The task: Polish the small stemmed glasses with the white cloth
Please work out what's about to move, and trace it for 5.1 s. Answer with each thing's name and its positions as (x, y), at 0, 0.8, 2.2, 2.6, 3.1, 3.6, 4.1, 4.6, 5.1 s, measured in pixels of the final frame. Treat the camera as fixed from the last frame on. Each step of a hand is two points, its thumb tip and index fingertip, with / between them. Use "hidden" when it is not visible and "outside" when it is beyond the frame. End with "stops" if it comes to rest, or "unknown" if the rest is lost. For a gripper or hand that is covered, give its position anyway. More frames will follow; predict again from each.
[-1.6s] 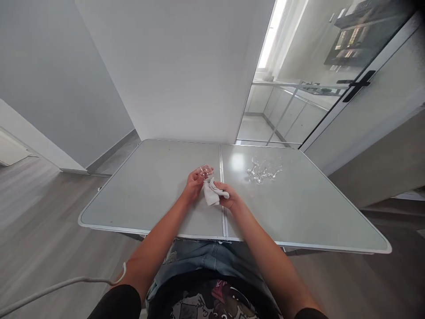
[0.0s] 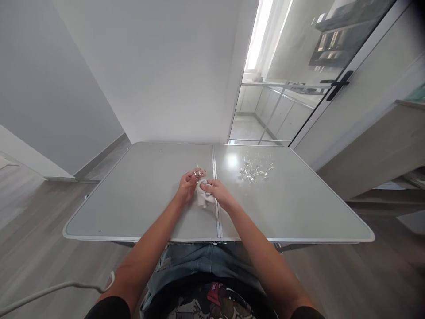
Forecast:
white cloth: (204, 193) (206, 197) (214, 178) (214, 177) (205, 184) (200, 179) (199, 193) (206, 204) (219, 205)
small stemmed glass: (198, 175) (199, 179) (195, 179) (191, 179) (188, 178) (194, 178) (191, 172) (202, 173) (220, 177)
left hand: (197, 179)/(201, 170) (198, 182)/(202, 172) (205, 179)/(200, 170) (203, 177)/(201, 175) (201, 176)/(200, 175) (203, 177)/(202, 177) (202, 176)/(201, 176) (206, 179)/(207, 179) (216, 189)/(217, 178)
right hand: (201, 186)/(205, 192) (203, 188)/(206, 193) (211, 178)/(210, 176) (212, 181)/(211, 178) (208, 185)/(205, 178) (209, 185)/(206, 178) (205, 190)/(203, 183) (208, 186)/(208, 184) (218, 185)/(215, 186)

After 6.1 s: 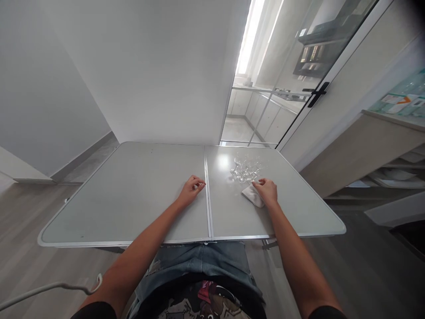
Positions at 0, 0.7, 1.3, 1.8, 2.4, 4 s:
white cloth: (252, 195) (239, 212) stops
small stemmed glass: (234, 175) (234, 175) (234, 175) (234, 175) (234, 175) (177, 164)
left hand: (204, 184)/(206, 186) (198, 196)/(196, 201) (198, 196)/(195, 201) (198, 197)/(195, 201) (202, 193)/(197, 198) (180, 166)/(181, 168)
right hand: (254, 182)/(257, 182) (202, 191)/(203, 193) (203, 192)/(203, 194) (203, 192)/(203, 194) (212, 193)/(215, 198) (205, 171)/(206, 177)

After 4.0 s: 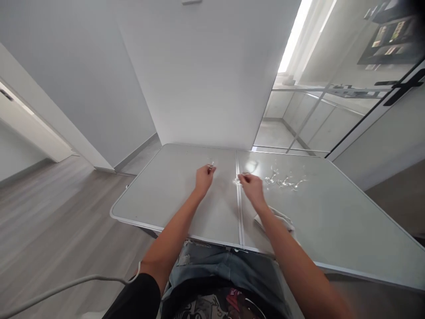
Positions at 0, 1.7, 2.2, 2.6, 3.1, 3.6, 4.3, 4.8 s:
small stemmed glass: (212, 165) (184, 170) stops
small stemmed glass: (244, 175) (195, 166) stops
small stemmed glass: (274, 176) (274, 176) (274, 172) (211, 177) (177, 184) (176, 178) (180, 176) (180, 176)
small stemmed glass: (296, 182) (296, 182) (262, 179) (235, 177) (201, 175) (193, 175) stops
left hand: (215, 168)/(215, 170) (267, 184)/(261, 176) (276, 175)/(276, 175) (215, 183)/(215, 182) (183, 187)/(183, 185) (183, 184)/(182, 183) (196, 191)/(190, 192) (219, 204)/(215, 211)
right hand: (239, 174)/(239, 181) (301, 186)/(314, 181) unknown

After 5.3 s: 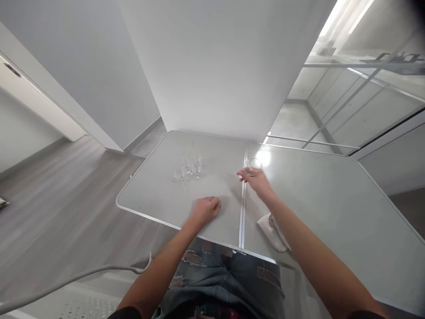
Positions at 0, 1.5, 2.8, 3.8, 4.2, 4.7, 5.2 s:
white cloth: (272, 232) hidden (264, 178) (255, 186) (258, 183) (257, 186) (254, 182)
small stemmed glass: (248, 173) (209, 172) (209, 172) (246, 185) stops
left hand: (218, 203)/(216, 209) (219, 189)/(214, 189) (221, 178)/(207, 171) (247, 193)/(246, 181) (249, 191)/(246, 178) (248, 193)/(245, 180) (246, 191)/(243, 179)

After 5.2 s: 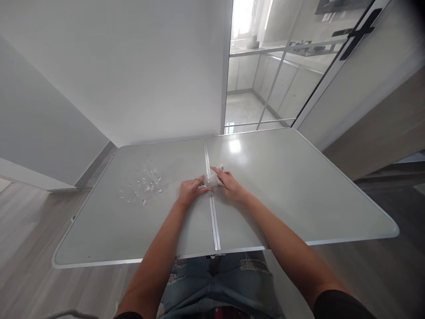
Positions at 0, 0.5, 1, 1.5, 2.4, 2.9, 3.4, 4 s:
white cloth: (214, 179) (215, 180) (215, 178) (214, 179) (218, 181) (213, 169) (216, 177) (216, 165)
small stemmed glass: (208, 183) (208, 183) (208, 181) (209, 182) (217, 184) (211, 179) (213, 176) (210, 178)
left hand: (210, 190)/(206, 178) (211, 191)/(206, 179) (211, 188)/(206, 177) (212, 189)/(207, 177) (216, 189)/(215, 195) (214, 187)/(210, 193) (212, 181)/(209, 190) (209, 178)/(208, 186)
right hand: (219, 186)/(212, 166) (220, 187)/(213, 165) (219, 184)/(214, 163) (219, 185)/(219, 159) (230, 166)/(214, 168) (223, 181)/(214, 177) (225, 170)/(214, 164) (213, 182)/(204, 174)

